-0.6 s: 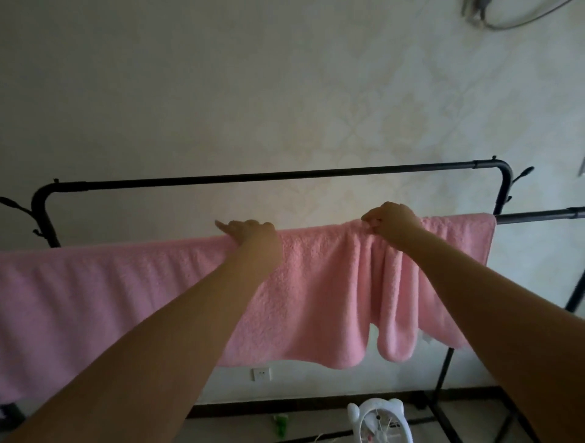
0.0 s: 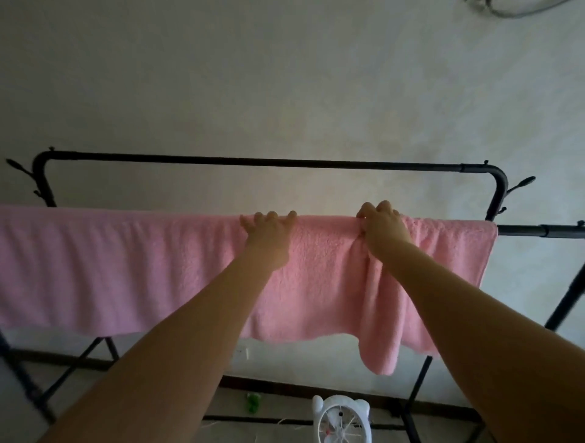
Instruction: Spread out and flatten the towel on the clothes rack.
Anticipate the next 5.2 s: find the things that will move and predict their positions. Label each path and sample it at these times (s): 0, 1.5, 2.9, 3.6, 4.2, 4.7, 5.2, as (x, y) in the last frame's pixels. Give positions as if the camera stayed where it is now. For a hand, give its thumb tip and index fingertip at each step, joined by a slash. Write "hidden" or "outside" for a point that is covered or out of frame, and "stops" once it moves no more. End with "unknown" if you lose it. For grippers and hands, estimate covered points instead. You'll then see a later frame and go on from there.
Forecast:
pink towel: (219, 269) (301, 275) (369, 267) (352, 277) (296, 286) (194, 280) (135, 279)
left hand: (279, 248)/(293, 209) (413, 245)/(401, 220) (500, 210)/(499, 229) (460, 225)/(450, 220) (229, 238)/(228, 214) (105, 226)/(116, 205) (21, 214)/(45, 205)
right hand: (370, 224)/(362, 215) (494, 238)/(486, 227) outside (500, 218)/(494, 207) (274, 227)/(268, 212) (128, 217)/(124, 205) (62, 210)/(76, 215)

